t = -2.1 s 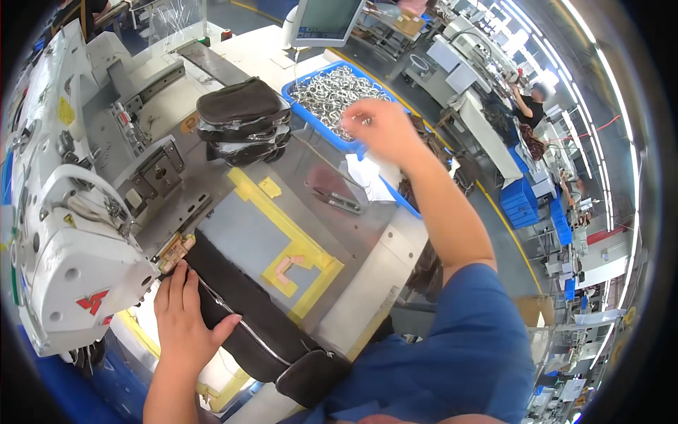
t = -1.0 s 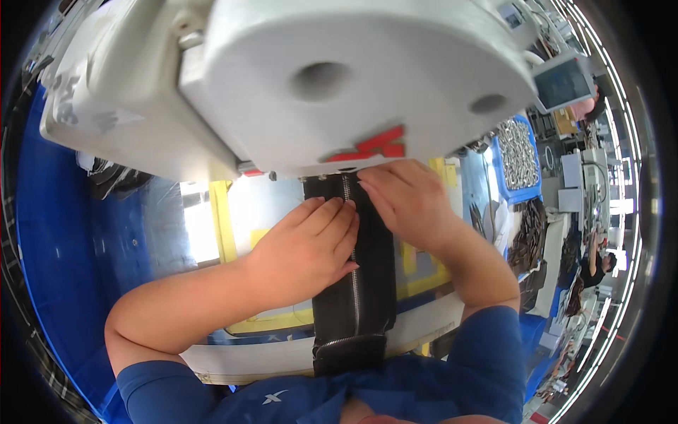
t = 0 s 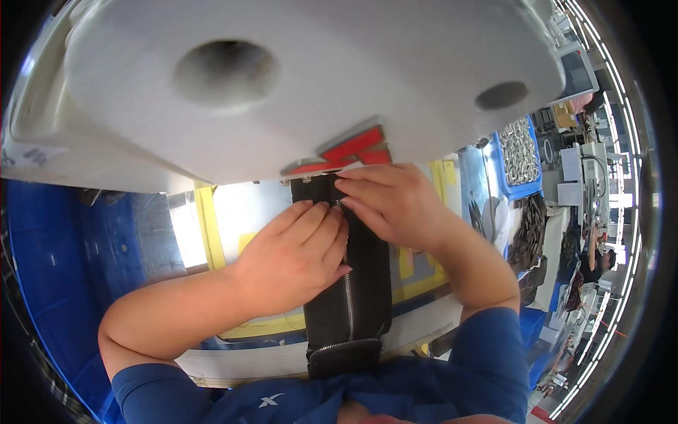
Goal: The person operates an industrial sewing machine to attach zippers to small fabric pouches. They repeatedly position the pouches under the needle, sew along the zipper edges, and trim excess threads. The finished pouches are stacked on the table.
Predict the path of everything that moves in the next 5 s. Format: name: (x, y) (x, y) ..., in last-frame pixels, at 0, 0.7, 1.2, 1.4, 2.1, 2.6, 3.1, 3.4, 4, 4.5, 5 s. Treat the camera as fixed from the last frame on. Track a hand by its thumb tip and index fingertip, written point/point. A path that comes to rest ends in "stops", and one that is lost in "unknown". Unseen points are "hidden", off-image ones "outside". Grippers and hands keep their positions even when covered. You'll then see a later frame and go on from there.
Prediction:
dark brown zippered bag panel: (350, 284) (348, 281) (348, 283) (346, 285) (326, 290) (325, 288) (325, 288) (326, 287) (335, 276) (348, 277) (355, 285)
metal ring with brown tab: (336, 182) (332, 181) (334, 183) (332, 182) (314, 179) hidden hidden hidden (489, 144) (509, 130) (343, 197)
left hand: (338, 269)/(342, 226) (337, 263)/(335, 202) (330, 262)/(327, 193) (328, 262)/(327, 192) (311, 269)/(303, 188) (310, 273)/(294, 194) (312, 270)/(298, 193) (312, 273)/(294, 194) (322, 261)/(320, 191) (331, 271)/(330, 215) (338, 273)/(338, 206)
right hand: (354, 206)/(345, 188) (352, 203)/(342, 188) (357, 213)/(352, 197) (356, 215)/(350, 198) (335, 208)/(336, 198) (333, 208)/(331, 202) (332, 209)/(328, 195) (324, 213)/(317, 193) (468, 140)/(469, 129) (507, 134)/(509, 128) (356, 191)/(347, 186)

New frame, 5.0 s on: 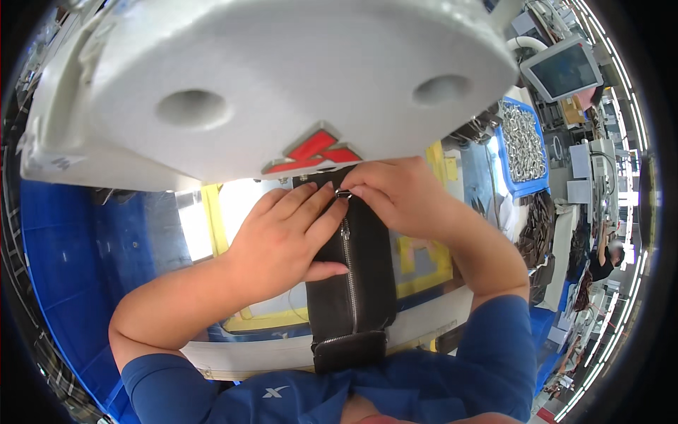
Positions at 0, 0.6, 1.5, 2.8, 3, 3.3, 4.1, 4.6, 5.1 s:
dark brown zippered bag panel: (355, 280) (353, 281) (351, 279) (326, 278) (325, 277) (325, 279) (326, 282) (326, 290) (325, 288)
metal ring with brown tab: (343, 194) (336, 181) (341, 188) hidden hidden hidden hidden hidden hidden
left hand: (340, 269)/(338, 203) (335, 271)/(333, 197) (338, 264)/(334, 193) (321, 239)/(298, 182) (323, 239)/(300, 181) (322, 238)/(299, 182) (319, 250)/(302, 186) (330, 270)/(297, 185) (326, 266)/(298, 180)
right hand: (356, 189)/(347, 183) (349, 183)/(354, 176) (361, 203)/(349, 177) (332, 193)/(329, 186) (332, 195)/(331, 189) (334, 199)/(330, 190) (322, 235)/(323, 178) (320, 242)/(327, 181) (318, 237)/(325, 175)

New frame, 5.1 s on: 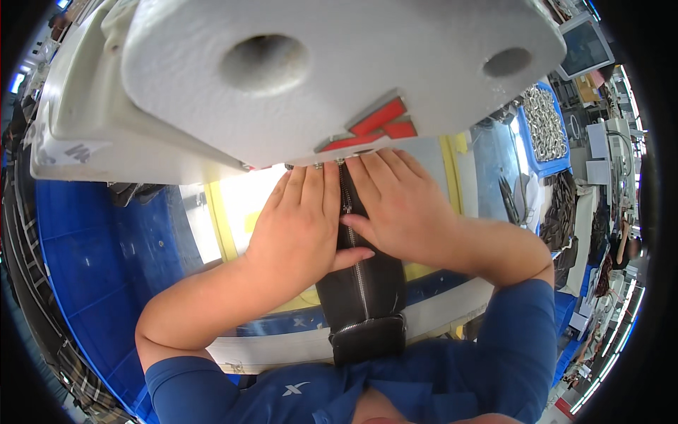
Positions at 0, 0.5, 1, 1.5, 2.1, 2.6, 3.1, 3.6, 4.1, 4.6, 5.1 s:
dark brown zippered bag panel: (359, 276) (358, 271) (359, 272) (357, 280) (358, 249) (365, 262) (373, 315) stops
small brown pouch with gray lining: hidden hidden hidden (492, 59) (481, 54) (556, 77) (348, 244) (352, 250) (356, 260) stops
left hand: (360, 253)/(328, 166) (356, 242)/(332, 176) (356, 240)/(332, 171) (349, 254)/(326, 163) (354, 255)/(325, 156) (362, 262)/(340, 164) (324, 210)/(315, 179) (320, 218)/(328, 201) (329, 227)/(330, 211) (326, 225)/(329, 214) (330, 223)/(336, 212)
right hand: (350, 223)/(355, 160) (350, 223)/(354, 161) (348, 223)/(353, 160) (353, 249)/(364, 239) (486, 72)/(483, 58) (569, 89)/(567, 64) (377, 214)/(374, 188) (370, 217)/(363, 203) (367, 226)/(361, 219) (367, 222)/(361, 213) (366, 218)/(357, 208)

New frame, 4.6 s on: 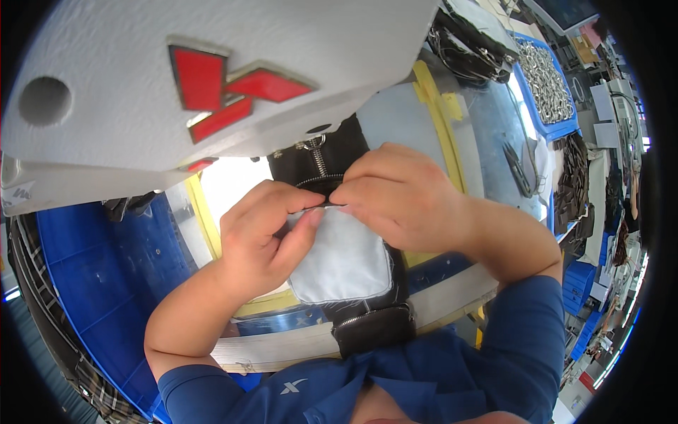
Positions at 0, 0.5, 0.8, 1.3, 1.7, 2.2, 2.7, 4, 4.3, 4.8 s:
small brown pouch with gray lining: (338, 250) (339, 251) (341, 252) (342, 252) (338, 251) (335, 237) (329, 197) (314, 192) (325, 187) (340, 184)
left hand: (309, 215)/(309, 203) (314, 213)/(316, 201) (314, 212)/(316, 201) (314, 209)/(313, 199) (312, 204)/(312, 198) (301, 187)/(296, 182) (274, 151)/(268, 136) (273, 139)/(265, 125) (278, 142)/(274, 125) (279, 155)/(276, 138)
right hand: (352, 207)/(342, 199) (351, 204)/(338, 193) (344, 208)/(339, 197) (344, 200)/(339, 195) (342, 198)/(337, 190) (335, 178)/(339, 171) (325, 126)/(341, 122) (319, 123)/(333, 120) (326, 113)/(341, 110) (332, 112)/(347, 113)

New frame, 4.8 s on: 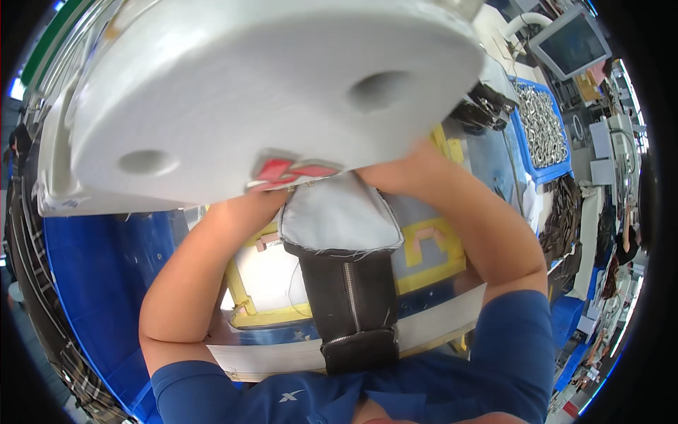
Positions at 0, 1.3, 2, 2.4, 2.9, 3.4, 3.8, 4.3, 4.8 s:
dark brown zippered bag panel: (349, 282) (349, 282) (349, 282) (349, 282) (349, 282) (349, 282) (349, 282) (349, 282) (370, 298)
small brown pouch with gray lining: (339, 215) (348, 215) (353, 213) (336, 216) (343, 213) (341, 203) (356, 205) (347, 210) (364, 192)
left hand: (285, 182)/(285, 166) (278, 237)/(268, 219) (325, 276)/(350, 220) (314, 277)/(336, 225) (313, 275)/(329, 225) (314, 275)/(325, 227) (325, 277)/(353, 230) (351, 334)/(373, 311) (330, 374)/(349, 367)
right hand: (339, 148)/(352, 149) (365, 158)/(357, 153) (355, 151)/(345, 147) (346, 159)/(340, 157) (341, 160)/(330, 145) (342, 165)/(336, 145) (355, 153)/(350, 137) (356, 148)/(347, 131) (401, 261)/(401, 240)

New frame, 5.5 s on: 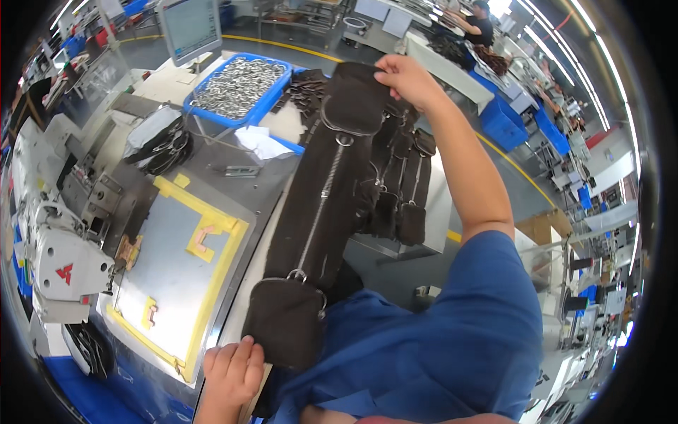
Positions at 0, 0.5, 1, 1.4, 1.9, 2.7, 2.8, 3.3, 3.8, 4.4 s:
dark brown zippered bag panel: (321, 207) (432, 175) hidden hidden hidden hidden hidden hidden hidden hidden
metal ring with brown tab: (344, 139) (438, 136) hidden hidden hidden hidden hidden hidden hidden hidden
small brown pouch with gray lining: (355, 99) (445, 112) hidden hidden hidden hidden hidden hidden hidden hidden
zippered bag panel with plaid ends: hidden hidden hidden hidden hidden (182, 381) (209, 372) (155, 249) (157, 280) (188, 300)
left hand: (254, 352)/(256, 349) (375, 307)/(384, 278) (185, 343)/(172, 335) unknown
right hand: (374, 76)/(374, 74) (477, 90)/(476, 90) (415, 192)/(422, 192) (331, 96)/(332, 95) (241, 187)/(244, 186) (191, 342)/(133, 320) (202, 364)/(135, 345) (183, 328)/(155, 307) (148, 290)/(146, 280) (134, 297)/(116, 272)

